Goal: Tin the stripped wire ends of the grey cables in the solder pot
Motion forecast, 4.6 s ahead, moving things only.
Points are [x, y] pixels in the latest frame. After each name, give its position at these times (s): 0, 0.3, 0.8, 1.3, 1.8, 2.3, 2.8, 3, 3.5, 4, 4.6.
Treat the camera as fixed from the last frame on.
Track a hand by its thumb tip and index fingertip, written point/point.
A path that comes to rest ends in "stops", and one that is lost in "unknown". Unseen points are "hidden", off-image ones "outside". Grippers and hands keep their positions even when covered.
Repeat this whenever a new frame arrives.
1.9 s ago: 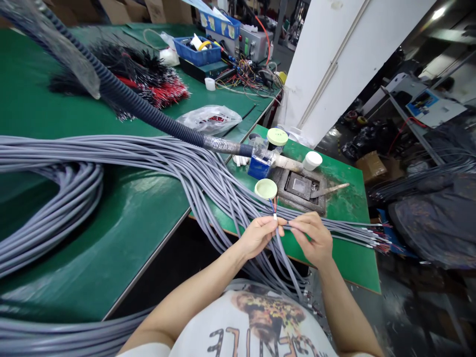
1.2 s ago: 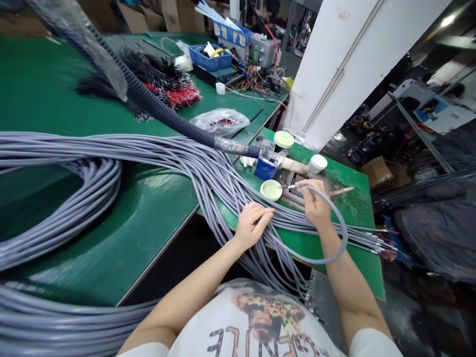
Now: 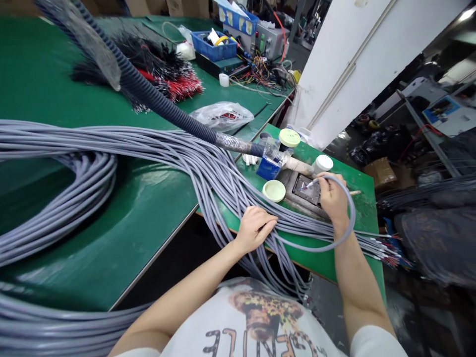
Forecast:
grey cable with stripped wire ends: [351, 206] [349, 206] [344, 206] [340, 269] [310, 282] [312, 281] [322, 294] [335, 305] hidden hidden hidden
grey cable with stripped wire ends: hidden hidden hidden hidden hidden hidden hidden hidden [326, 247] [339, 271] [319, 274]
left hand: [274, 223]/[278, 220] [275, 223]/[278, 220] [274, 223]/[278, 221] [289, 231]/[295, 231] [300, 250]/[305, 255] [304, 251]/[303, 262] [313, 247]/[315, 272] [313, 249]/[314, 243] [315, 248]/[321, 248] [321, 261]/[321, 254] [317, 259]/[314, 263]
right hand: [320, 179]/[316, 177] [329, 181]/[325, 180] [324, 182]/[322, 181] [320, 241]/[317, 233] [308, 279]/[302, 275] [312, 267]/[306, 270] [321, 291]/[323, 300] [370, 317]/[376, 347] [350, 256]/[338, 245] [344, 278]/[332, 271] [311, 270]/[311, 272]

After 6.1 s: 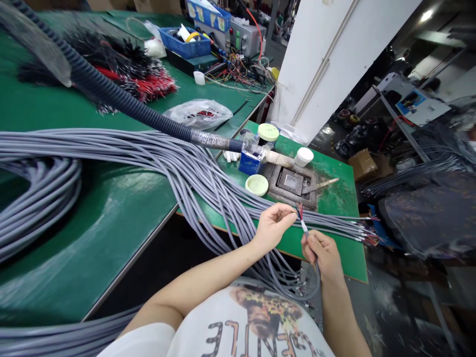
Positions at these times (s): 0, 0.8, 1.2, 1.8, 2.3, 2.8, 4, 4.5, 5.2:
grey cable with stripped wire ends: [316, 268] [316, 268] [315, 268] [312, 262] [311, 260] [309, 238] [320, 224] [319, 223] [305, 234]
left hand: [298, 215]/[295, 215] [297, 215]/[295, 217] [297, 222]/[294, 223] [290, 219]/[290, 219] [280, 210]/[280, 212] [269, 213]/[271, 212] [268, 221]/[272, 218] stops
right hand: [308, 236]/[302, 244] [308, 234]/[300, 229] [300, 220]/[295, 215] [299, 213]/[302, 215] [286, 208]/[285, 212] [269, 182]/[273, 189] [300, 179]/[301, 182] [300, 181]/[301, 183] [264, 179]/[265, 182]

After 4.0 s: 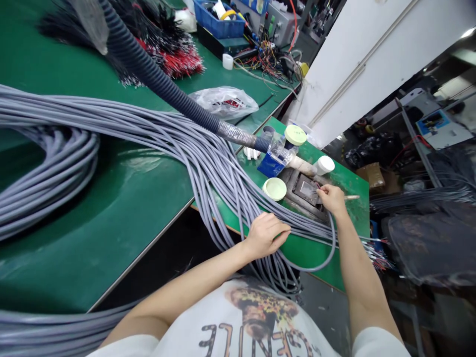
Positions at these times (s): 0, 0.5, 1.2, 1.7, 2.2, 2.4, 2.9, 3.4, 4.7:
grey cable with stripped wire ends: [333, 241] [330, 239] [320, 252] [326, 247] [329, 236] [329, 236] [335, 239] [330, 267] [315, 264]
left hand: [287, 233]/[290, 231] [287, 232]/[290, 230] [288, 232]/[291, 230] [287, 232]/[290, 230] [287, 233]/[290, 230] [287, 232]/[290, 230] [288, 232]/[291, 230] [303, 216]/[300, 209] [307, 219]/[313, 221]
right hand: [319, 190]/[319, 193] [317, 192]/[317, 194] [284, 185]/[284, 188] [293, 185]/[293, 188] [315, 189]/[316, 191] [315, 189]/[315, 191] [316, 190]/[318, 195] [303, 211]/[306, 218] [317, 226]/[315, 233]

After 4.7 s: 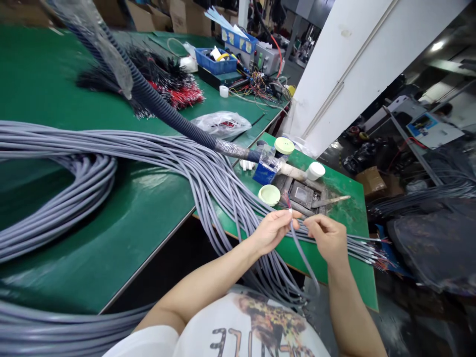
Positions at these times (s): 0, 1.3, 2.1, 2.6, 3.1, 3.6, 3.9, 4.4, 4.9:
grey cable with stripped wire ends: [303, 255] [301, 271] [309, 252] [319, 205] [306, 201] [309, 202] [325, 202] [325, 203] [329, 204]
left hand: [293, 214]/[300, 217] [293, 236]/[297, 247] [276, 214]/[286, 218] [271, 229]/[277, 224] stops
right hand: [304, 220]/[303, 228] [293, 216]/[290, 222] [287, 230]/[280, 222] [286, 182]/[282, 181] [273, 177]/[273, 179] [278, 177]/[277, 179] [305, 178]/[305, 179] [313, 179]/[313, 181] [314, 182]/[313, 183]

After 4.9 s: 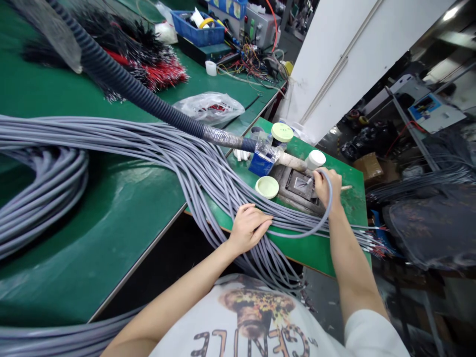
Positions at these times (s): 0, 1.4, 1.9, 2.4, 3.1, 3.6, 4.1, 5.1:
grey cable with stripped wire ends: [330, 195] [346, 261] [327, 262] [315, 244] [310, 253] [312, 257] [306, 250] [305, 237]
left hand: [269, 223]/[274, 220] [275, 228]/[280, 225] [299, 227]/[302, 229] [308, 230]/[304, 236] [304, 235]/[297, 240] [295, 227]/[298, 224] [288, 218]/[288, 223] [285, 218]/[284, 219]
right hand: [315, 173]/[314, 174] [328, 246]/[327, 241] [326, 245]/[324, 231] [306, 238]/[306, 216] [303, 244]/[307, 223] [305, 246]/[308, 220] [299, 241]/[300, 216] [291, 231]/[290, 220]

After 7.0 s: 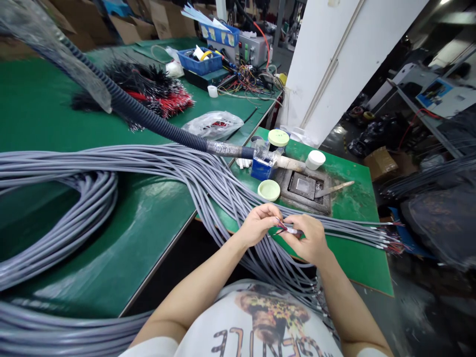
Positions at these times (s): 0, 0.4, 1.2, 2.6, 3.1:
grey cable with stripped wire ends: [299, 235] [311, 258] [313, 241] [352, 234] hidden
left hand: [280, 220]/[278, 221] [275, 209]/[276, 207] [273, 221]/[276, 220] [273, 220]/[276, 219] [303, 241]/[304, 233]
right hand: [280, 232]/[282, 225] [286, 204]/[282, 204] [281, 184]/[282, 187] [356, 194]/[350, 196] [366, 314]/[370, 334]

